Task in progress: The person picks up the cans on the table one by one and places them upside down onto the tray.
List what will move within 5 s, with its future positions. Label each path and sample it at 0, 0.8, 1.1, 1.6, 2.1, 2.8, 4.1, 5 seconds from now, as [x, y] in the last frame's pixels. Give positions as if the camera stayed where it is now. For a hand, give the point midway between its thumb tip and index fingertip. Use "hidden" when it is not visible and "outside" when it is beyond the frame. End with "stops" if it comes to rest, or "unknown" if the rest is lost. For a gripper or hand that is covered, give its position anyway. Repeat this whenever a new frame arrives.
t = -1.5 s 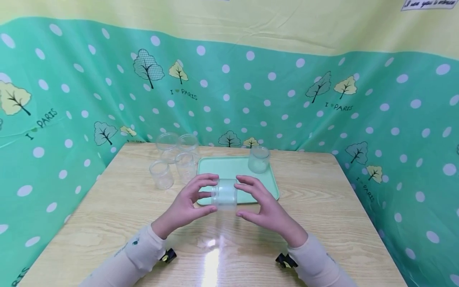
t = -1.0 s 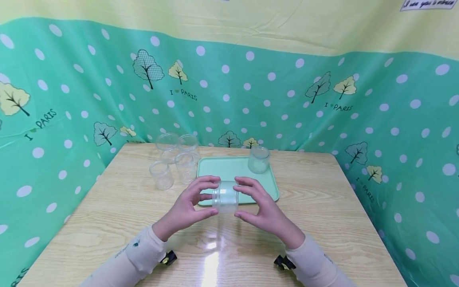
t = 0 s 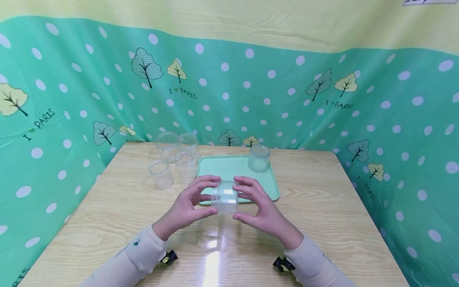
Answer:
short clear plastic can: [225, 196] [225, 196] [226, 197] [229, 196] [234, 191] [238, 182] [251, 178] [257, 180]
right hand: [231, 204] [231, 204] [231, 203] [233, 201] [237, 197] [236, 183] [248, 177] [255, 180]

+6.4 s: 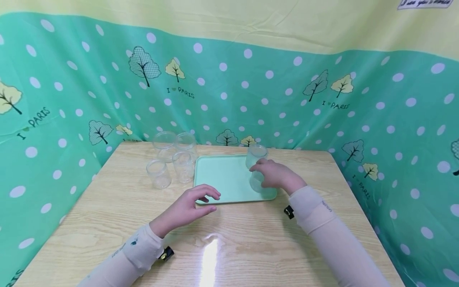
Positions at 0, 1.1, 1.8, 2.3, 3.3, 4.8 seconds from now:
left hand: [215, 207] [214, 206] [214, 205] [214, 205] [216, 207] [191, 176]
right hand: [255, 179] [246, 179] [242, 183] [239, 188] [240, 189] [236, 195]

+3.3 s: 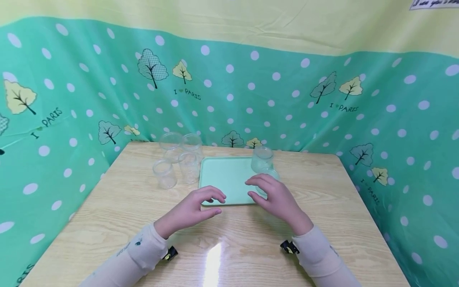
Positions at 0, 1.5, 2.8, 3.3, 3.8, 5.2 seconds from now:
tall clear plastic can: [190, 167] [190, 167] [191, 168] [191, 168] [192, 168] [201, 168]
left hand: [220, 209] [196, 176] [188, 165] [189, 165] [188, 166] [194, 162]
right hand: [245, 191] [241, 197] [240, 202] stops

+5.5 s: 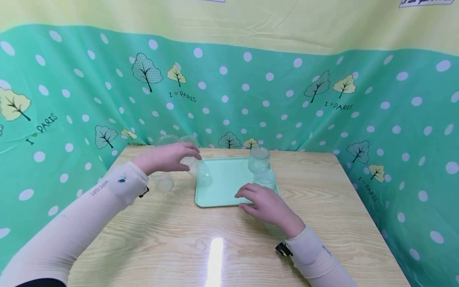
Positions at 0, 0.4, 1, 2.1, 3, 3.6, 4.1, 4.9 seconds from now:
tall clear plastic can: [199, 170] [203, 171] [207, 171] [216, 171] [224, 177] [227, 181] stops
left hand: [191, 166] [195, 168] [196, 168] [200, 174] [202, 182] [205, 185] [205, 186] [206, 188]
right hand: [235, 204] [235, 205] [235, 203] [243, 195] [249, 186] [250, 183] [249, 181] [246, 181]

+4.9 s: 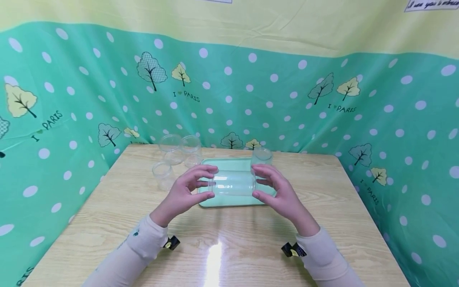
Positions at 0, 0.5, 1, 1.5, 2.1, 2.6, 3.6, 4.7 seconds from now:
tall clear plastic can: [234, 183] [233, 182] [233, 182] [232, 181] [232, 181] [233, 180] [233, 180] [239, 172]

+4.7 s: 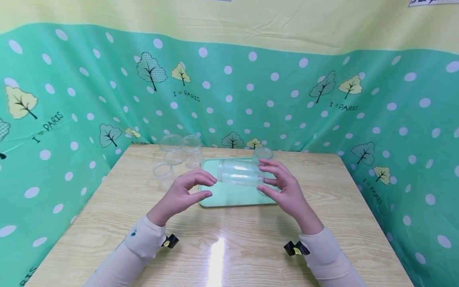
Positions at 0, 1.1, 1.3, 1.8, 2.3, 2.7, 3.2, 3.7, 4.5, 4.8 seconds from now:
tall clear plastic can: [240, 172] [242, 163] [242, 159] [241, 157] [238, 155] [236, 153] [236, 156] [239, 157] stops
left hand: [208, 192] [220, 210] [220, 216] [220, 220] [221, 222] stops
right hand: [257, 179] [258, 169] [258, 164] [250, 155] [242, 150] [236, 149] [233, 153] stops

